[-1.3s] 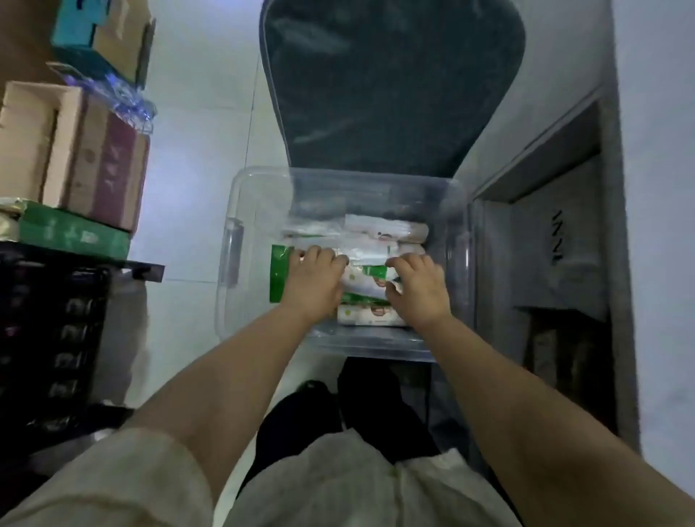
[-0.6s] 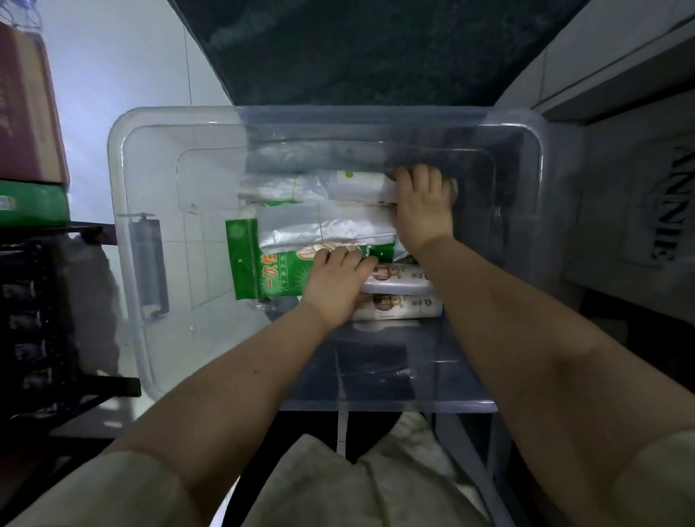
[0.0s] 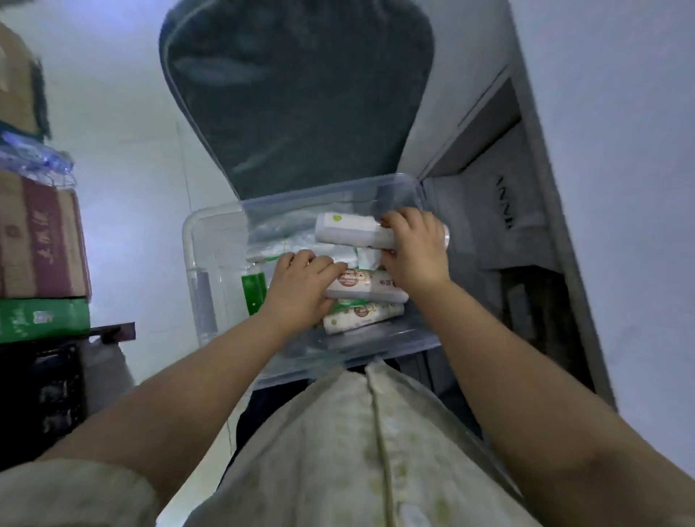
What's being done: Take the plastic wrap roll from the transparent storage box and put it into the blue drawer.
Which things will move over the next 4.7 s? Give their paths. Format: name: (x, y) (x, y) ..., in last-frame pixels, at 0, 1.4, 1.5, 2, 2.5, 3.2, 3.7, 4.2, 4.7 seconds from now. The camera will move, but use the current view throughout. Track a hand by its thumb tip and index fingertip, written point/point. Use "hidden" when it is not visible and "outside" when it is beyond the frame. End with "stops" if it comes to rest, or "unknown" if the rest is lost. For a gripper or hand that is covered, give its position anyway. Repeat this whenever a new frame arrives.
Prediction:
plastic wrap roll with brown label: (364, 286) outside outside outside outside outside outside outside hidden
plastic wrap roll with green dot: (377, 231) hidden outside outside outside outside outside outside hidden
left hand: (332, 302)/(339, 267) outside outside outside outside outside outside outside outside
right hand: (391, 252)/(386, 225) outside outside outside outside outside outside outside outside

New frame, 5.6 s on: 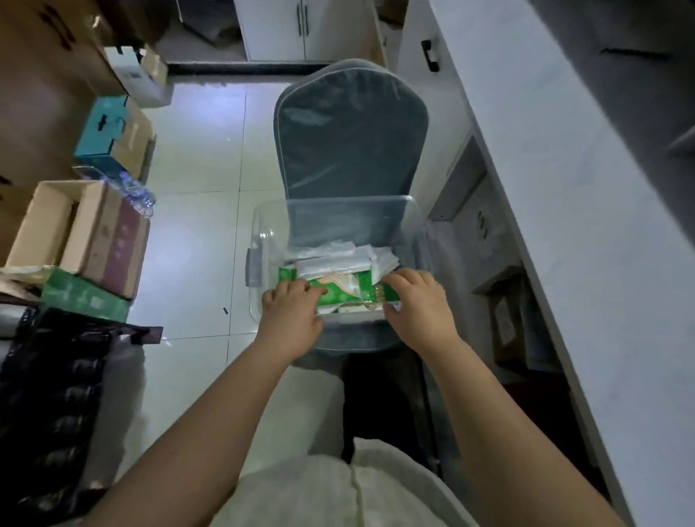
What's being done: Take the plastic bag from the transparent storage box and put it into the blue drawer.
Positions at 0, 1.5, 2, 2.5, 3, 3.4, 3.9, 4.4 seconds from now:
banded bundle of translucent plastic bags: (332, 264) (325, 278) (331, 262) (365, 211) (463, 321) outside hidden hidden
left hand: (318, 315)/(324, 287) (314, 288)/(318, 278) (316, 272)/(321, 263) (349, 224)/(356, 217) (442, 313)/(453, 303) outside unknown
right hand: (390, 305)/(386, 279) (324, 263)/(317, 248) (341, 246)/(331, 238) (364, 209)/(367, 200) (464, 309)/(475, 307) outside unknown

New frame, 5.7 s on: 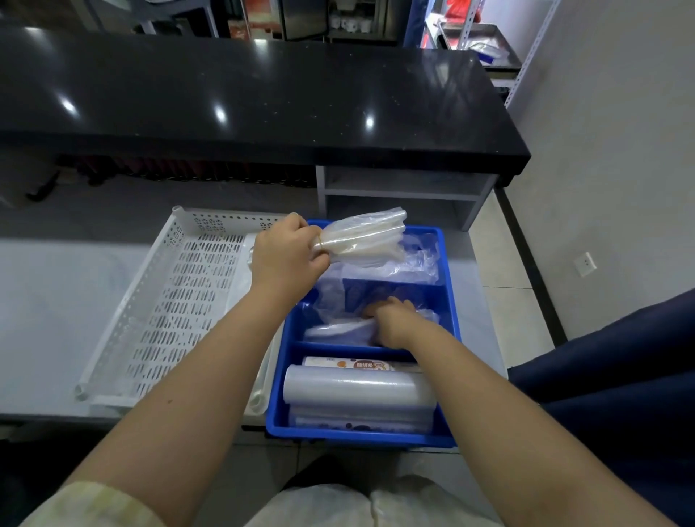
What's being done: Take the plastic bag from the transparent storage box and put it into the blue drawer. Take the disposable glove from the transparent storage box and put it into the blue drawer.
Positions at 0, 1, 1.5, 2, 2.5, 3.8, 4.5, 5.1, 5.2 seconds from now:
banded bundle of translucent plastic bags: (342, 239) (388, 290) (379, 308) (357, 300) (335, 293) hidden hidden hidden hidden
loose stack of clear plastic bags: (364, 328) (502, 287) (440, 275) (366, 295) (372, 313) (364, 318) stops
left hand: (323, 252)/(316, 242) (378, 287)/(368, 290) (363, 304)/(366, 297) (255, 251)/(261, 224) (356, 328)/(351, 305) (34, 421)/(30, 394) outside outside outside
right hand: (370, 336)/(358, 317) (547, 304)/(532, 281) (481, 287)/(471, 278) (395, 298)/(379, 296) (389, 326)/(378, 295) (106, 394)/(85, 374) outside outside outside

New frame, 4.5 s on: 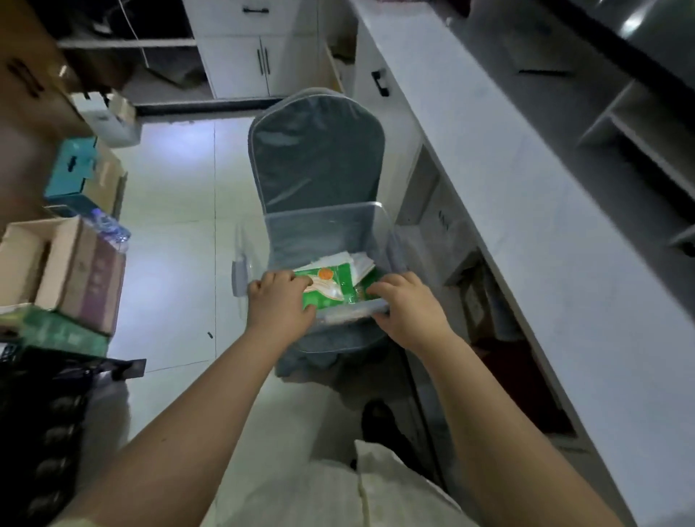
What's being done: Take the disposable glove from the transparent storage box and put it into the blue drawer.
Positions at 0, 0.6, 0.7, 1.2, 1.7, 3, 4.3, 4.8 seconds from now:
green disposable glove packs: (324, 285) (324, 285) (324, 285) (317, 288) (323, 269) outside outside outside
left hand: (310, 303)/(310, 278) (312, 289)/(310, 275) (314, 288)/(311, 274) (315, 288)/(312, 266) (314, 271)/(319, 260) outside outside outside
right hand: (375, 312)/(369, 287) (351, 277)/(343, 268) (350, 276)/(344, 267) (344, 268)/(339, 262) (354, 255)/(349, 251) outside outside outside

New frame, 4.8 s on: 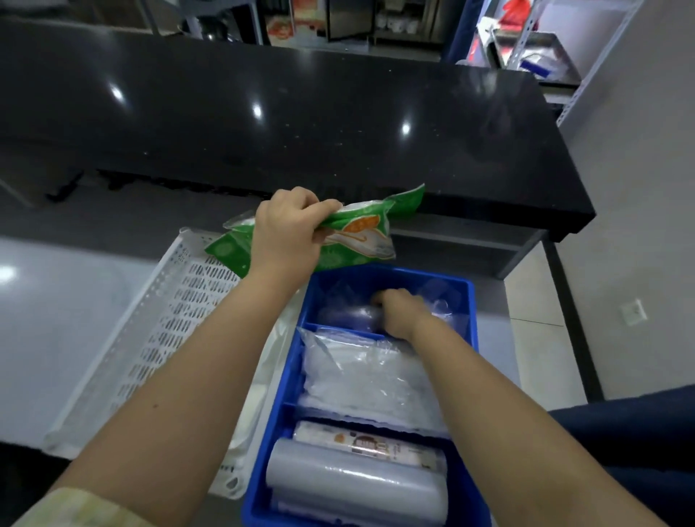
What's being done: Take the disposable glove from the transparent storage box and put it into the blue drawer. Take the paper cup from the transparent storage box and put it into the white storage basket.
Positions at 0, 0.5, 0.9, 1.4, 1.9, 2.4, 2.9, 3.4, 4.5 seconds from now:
green disposable glove packs: (326, 236) (386, 239) (413, 282) (383, 275) stops
crumpled clear plastic gloves: (380, 311) (439, 319) (488, 361) (453, 320) (393, 320) (381, 325) hidden hidden hidden
left hand: (315, 228)/(330, 205) (393, 231)/(405, 204) (415, 279)/(429, 253) (363, 267)/(375, 241) (354, 312)/(366, 301) (361, 334)/(367, 318) (69, 346)/(72, 314) outside outside
right hand: (385, 317)/(369, 303) (441, 317)/(425, 298) (466, 348)/(459, 335) (463, 322)/(448, 307) (380, 314)/(368, 296) (405, 327)/(397, 326) (122, 336)/(99, 314) outside outside

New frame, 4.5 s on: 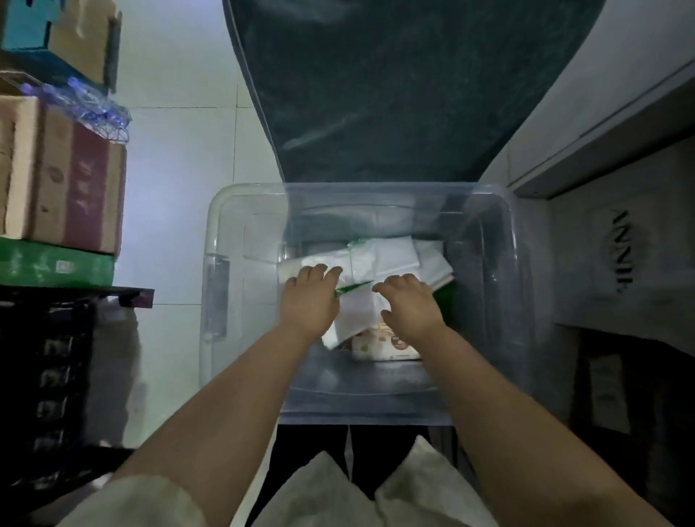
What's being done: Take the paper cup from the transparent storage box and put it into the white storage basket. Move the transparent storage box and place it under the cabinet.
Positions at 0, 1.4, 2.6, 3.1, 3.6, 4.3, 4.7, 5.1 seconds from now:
long banded bundle of white bags: (358, 264) (387, 302) outside hidden hidden outside outside outside
left hand: (330, 298)/(335, 266) (384, 312)/(373, 280) outside unknown
right hand: (384, 310)/(374, 285) (421, 310)/(412, 293) outside unknown

